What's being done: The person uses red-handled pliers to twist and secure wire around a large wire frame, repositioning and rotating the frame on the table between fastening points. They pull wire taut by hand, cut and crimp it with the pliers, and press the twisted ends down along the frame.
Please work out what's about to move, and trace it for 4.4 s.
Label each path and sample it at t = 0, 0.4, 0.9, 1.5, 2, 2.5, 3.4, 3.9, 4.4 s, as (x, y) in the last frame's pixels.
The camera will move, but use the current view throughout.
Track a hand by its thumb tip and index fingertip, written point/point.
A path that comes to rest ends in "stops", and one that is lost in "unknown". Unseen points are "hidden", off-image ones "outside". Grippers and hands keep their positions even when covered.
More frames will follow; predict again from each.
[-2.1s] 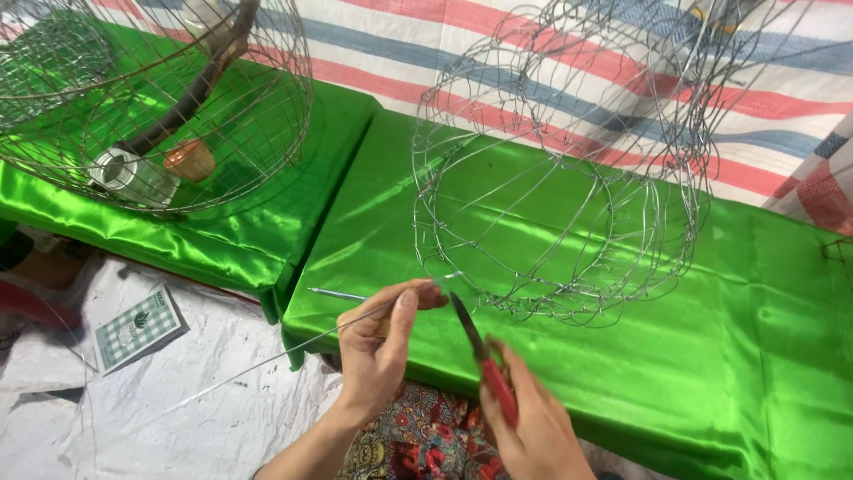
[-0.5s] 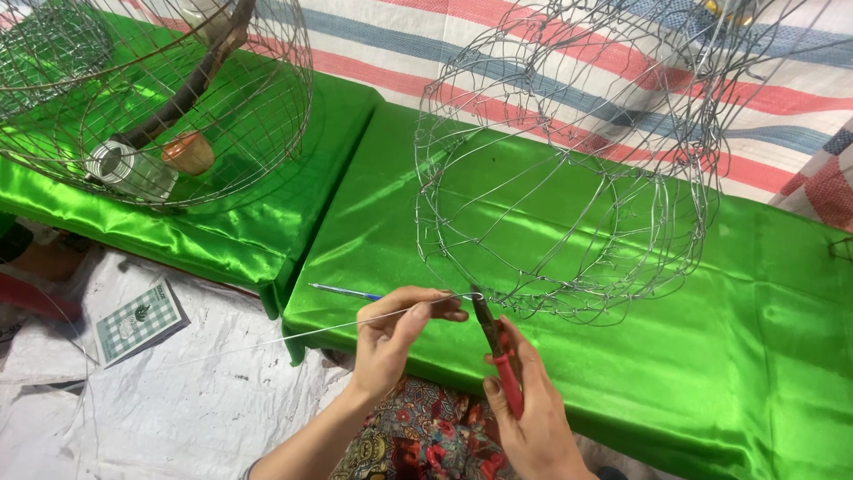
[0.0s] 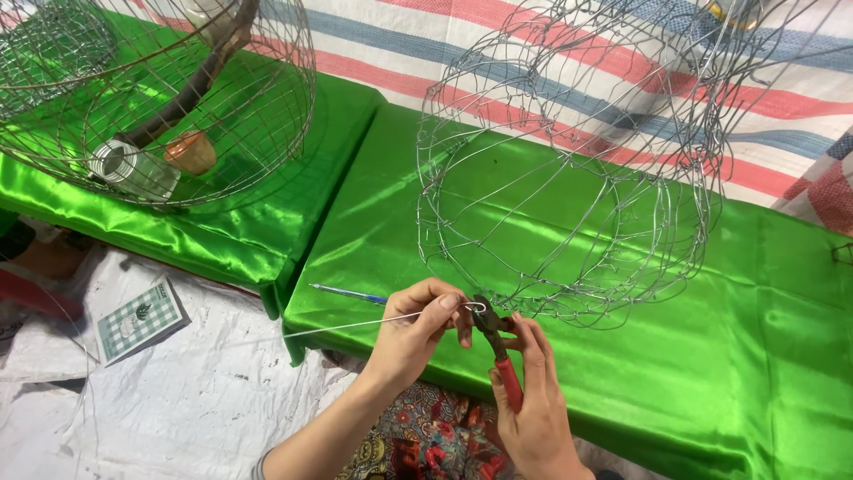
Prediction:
red-handled pliers: (504, 357) (502, 361) (503, 360) (498, 361) (499, 366) (497, 364) (491, 370) stops
long wire strand: (293, 335) (290, 329) (287, 343) (279, 347) (278, 353) (274, 351) (276, 384) (290, 391) (255, 366)
left hand: (457, 303)/(465, 308) (462, 310)/(462, 316) (462, 313)/(462, 320) (457, 311)/(461, 316) (462, 318)/(467, 318) (461, 316)/(468, 313) (466, 321)/(471, 313) (466, 317)/(470, 311) (459, 310)/(460, 319)
right hand: (496, 369)/(514, 319) (490, 373)/(519, 319) (495, 369)/(519, 314) (484, 375)/(509, 316) (493, 375)/(508, 321) (495, 384)/(500, 324) (477, 410)/(479, 340) (479, 417)/(472, 372) (485, 415)/(471, 385)

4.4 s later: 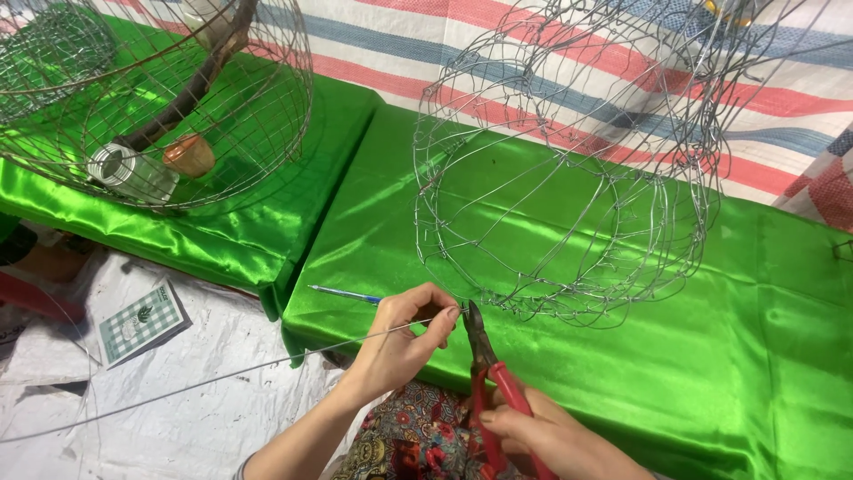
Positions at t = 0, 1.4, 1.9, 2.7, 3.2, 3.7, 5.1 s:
long wire strand: (253, 368) (252, 366) (246, 339) (244, 299) (246, 290) stops
left hand: (457, 311)/(458, 320) (455, 326)/(455, 329) (453, 329)/(454, 334) (445, 320)/(446, 330) (441, 310)/(438, 337) (446, 315)/(443, 327) (448, 325)/(437, 335)
right hand: (483, 416)/(470, 386) (488, 411)/(470, 420) (497, 411)/(470, 413) (475, 412)/(449, 397) (474, 411)/(454, 407) (472, 404)/(458, 411) (478, 394)/(458, 423)

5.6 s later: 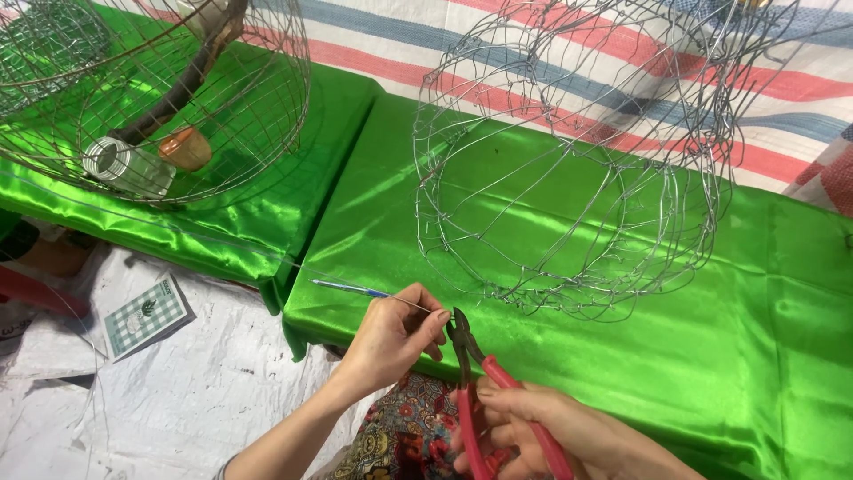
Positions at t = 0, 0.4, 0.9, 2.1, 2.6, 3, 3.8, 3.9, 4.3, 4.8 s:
long wire strand: (247, 248) (246, 263) (246, 304) (247, 310) (247, 307) (248, 308) (252, 311) (253, 312) (253, 326) (255, 342)

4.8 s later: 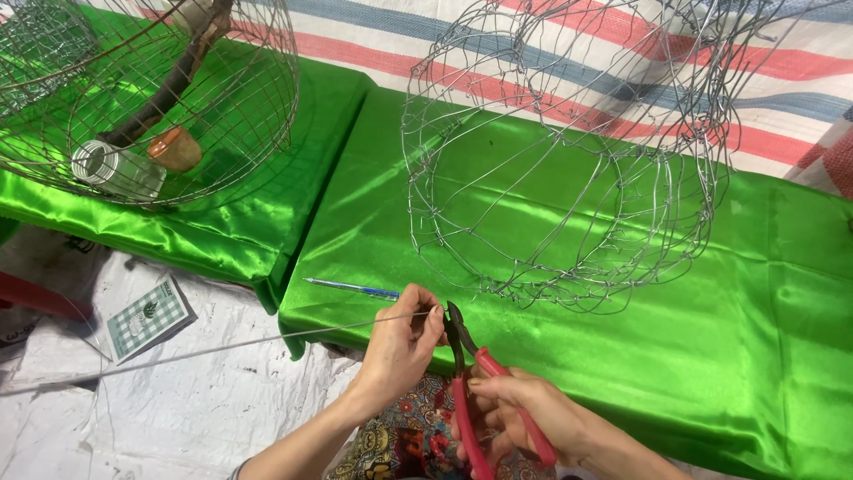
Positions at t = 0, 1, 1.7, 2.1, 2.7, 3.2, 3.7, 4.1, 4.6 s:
red-handled pliers: (473, 369) (478, 376) (481, 373) (475, 366) (479, 365) (481, 361) (498, 360) (497, 357) (498, 338)
long wire strand: (247, 344) (320, 396) (285, 400) (272, 382) (272, 388) (276, 381) (356, 359) (322, 375) (284, 370)
left hand: (442, 309)/(438, 319) (432, 314)/(439, 318) (421, 310)/(432, 300) (415, 303)/(432, 301) (418, 304)/(434, 299) (423, 304)/(438, 299) (441, 374)/(460, 344) (416, 328)/(423, 301) (411, 307)/(425, 291)
right hand: (471, 387)/(459, 410) (465, 410)/(463, 391) (469, 404)/(452, 392) (460, 396)/(454, 376) (467, 395)/(457, 384) (471, 392)/(474, 385) (486, 383)/(492, 363) (484, 379)/(492, 356) (483, 372)/(489, 358)

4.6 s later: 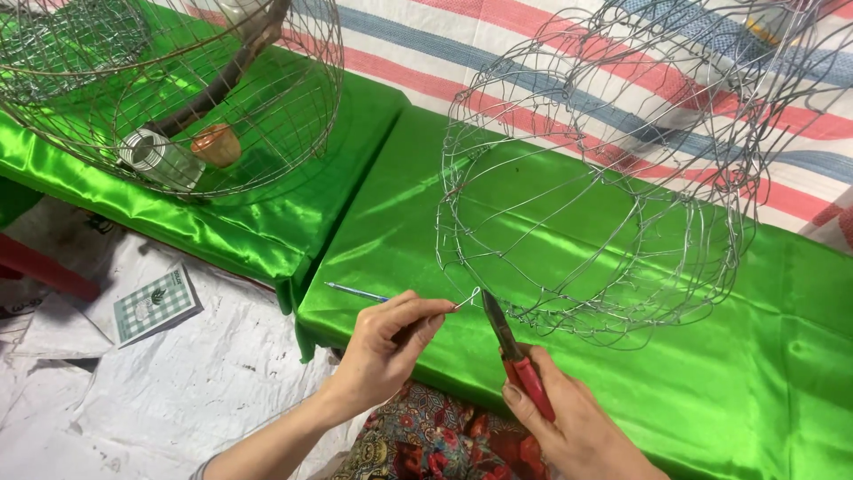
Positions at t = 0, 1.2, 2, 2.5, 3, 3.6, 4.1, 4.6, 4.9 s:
long wire strand: (313, 371) (307, 370) (381, 400) (363, 389) (336, 377) (323, 360) (324, 377) stops
left hand: (440, 322)/(455, 307) (432, 323)/(450, 303) (443, 323)/(464, 327) (447, 323)/(461, 309) (436, 324)/(453, 302) (436, 326)/(454, 305) stops
right hand: (501, 394)/(506, 380) (500, 403)/(484, 398) (493, 397)/(499, 379) (505, 403)/(505, 396) (508, 404)/(514, 403) (515, 402)/(505, 395) (513, 405)/(512, 403) (512, 406)/(519, 406) (510, 402)/(520, 397)

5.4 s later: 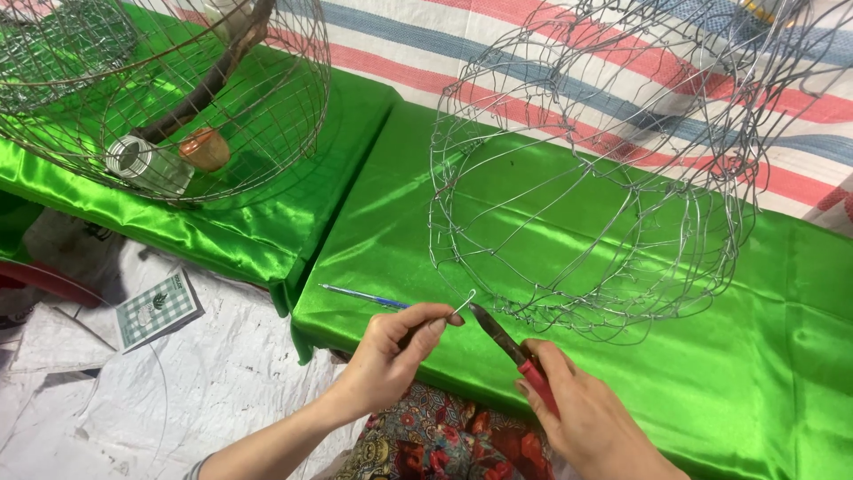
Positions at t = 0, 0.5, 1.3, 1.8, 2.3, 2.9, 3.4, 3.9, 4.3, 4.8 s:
red-handled pliers: (526, 367) (517, 377) (512, 382) (517, 388) (499, 385) (490, 368) (488, 365) (486, 364) (487, 364) (510, 368)
long wire strand: (367, 380) (378, 387) (298, 367) (285, 360) (292, 374) (305, 388) (307, 388) (312, 389) (325, 394) (360, 374)
left hand: (443, 326)/(463, 322) (435, 315)/(450, 318) (437, 328)/(451, 308) (435, 331)/(448, 316) (433, 326)/(453, 296) (434, 323)/(451, 286) (434, 318)/(449, 280) (435, 320)/(451, 284) (437, 320)/(452, 287) (447, 329)/(462, 305)
right hand: (517, 390)/(520, 359) (508, 408)/(503, 416) (519, 403)/(477, 414) (524, 402)/(494, 425) (496, 417)/(477, 427) (475, 400)/(483, 416) (470, 394)/(485, 412) (469, 391)/(478, 400) (468, 383)/(480, 396) (494, 387)/(502, 392)

